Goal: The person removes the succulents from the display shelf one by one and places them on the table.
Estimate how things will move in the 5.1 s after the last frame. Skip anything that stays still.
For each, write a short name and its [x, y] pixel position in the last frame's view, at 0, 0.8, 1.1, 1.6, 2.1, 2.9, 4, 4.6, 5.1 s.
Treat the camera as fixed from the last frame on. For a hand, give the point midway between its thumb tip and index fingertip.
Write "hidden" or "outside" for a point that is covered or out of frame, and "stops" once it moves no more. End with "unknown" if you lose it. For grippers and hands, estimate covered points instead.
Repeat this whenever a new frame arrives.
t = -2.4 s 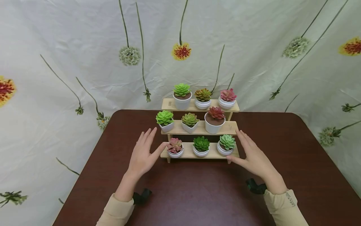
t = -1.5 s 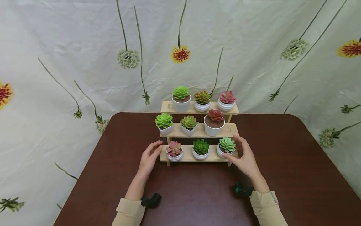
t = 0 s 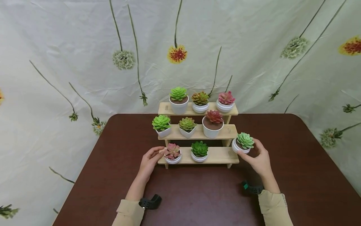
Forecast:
pale green succulent in white ribbed pot: [243, 143] [250, 141] [251, 139] [247, 137] stops
right hand: [235, 145] [243, 142] [243, 140] [239, 138] [239, 138] [240, 132] [213, 143] [198, 151] [193, 151]

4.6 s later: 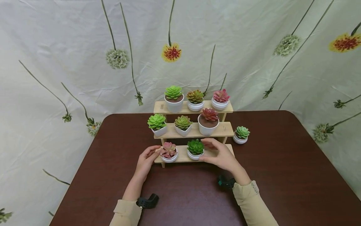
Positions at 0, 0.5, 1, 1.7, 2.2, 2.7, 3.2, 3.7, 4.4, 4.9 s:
dark green succulent in white ribbed pot: [196, 149] [195, 149] [197, 149] [207, 148] [218, 147] [229, 145] [241, 140] [254, 134] [259, 136] [256, 138]
right hand: [194, 149] [190, 150] [189, 151] [200, 149] [211, 148] [222, 145] [234, 141] [246, 134] [252, 137] [250, 139]

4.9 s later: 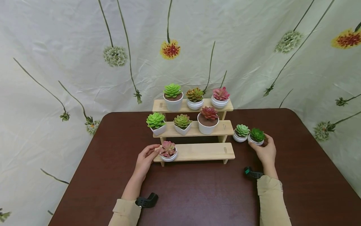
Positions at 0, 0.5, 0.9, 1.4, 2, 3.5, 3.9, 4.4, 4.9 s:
right hand: [250, 138] [249, 136] [251, 136] [250, 135] [251, 129] [223, 128] [213, 132] [200, 138] [189, 144]

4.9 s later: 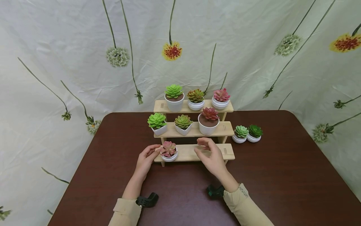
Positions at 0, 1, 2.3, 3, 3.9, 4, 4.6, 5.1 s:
dusty pink succulent in white ribbed pot: [169, 151] [169, 151] [171, 151] [183, 149] [200, 147] [202, 147] [218, 144] [237, 138]
right hand: [189, 144] [170, 150] [164, 152] [177, 150] [194, 148] [196, 148] [211, 145] [231, 138]

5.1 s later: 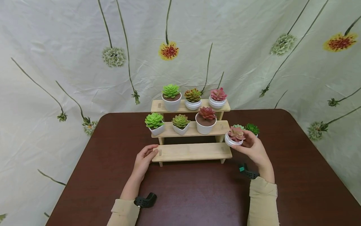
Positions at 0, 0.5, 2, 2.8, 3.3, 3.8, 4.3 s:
dusty pink succulent in white ribbed pot: [235, 137] [253, 134] [267, 140] [267, 134] stops
right hand: [228, 137] [245, 136] [259, 141] [260, 137] [262, 135] [263, 128] [250, 123]

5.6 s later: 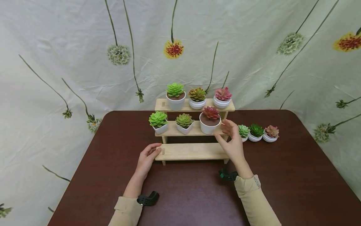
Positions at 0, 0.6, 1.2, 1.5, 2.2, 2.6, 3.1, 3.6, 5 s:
dark red succulent in large white pot: [210, 120] [210, 120] [214, 122] [219, 126] [236, 133] [243, 138] [250, 143] [249, 147] [245, 147]
right hand: [213, 127] [207, 123] [207, 124] [213, 128] [229, 137] [236, 142] [242, 146] [243, 150] [242, 143]

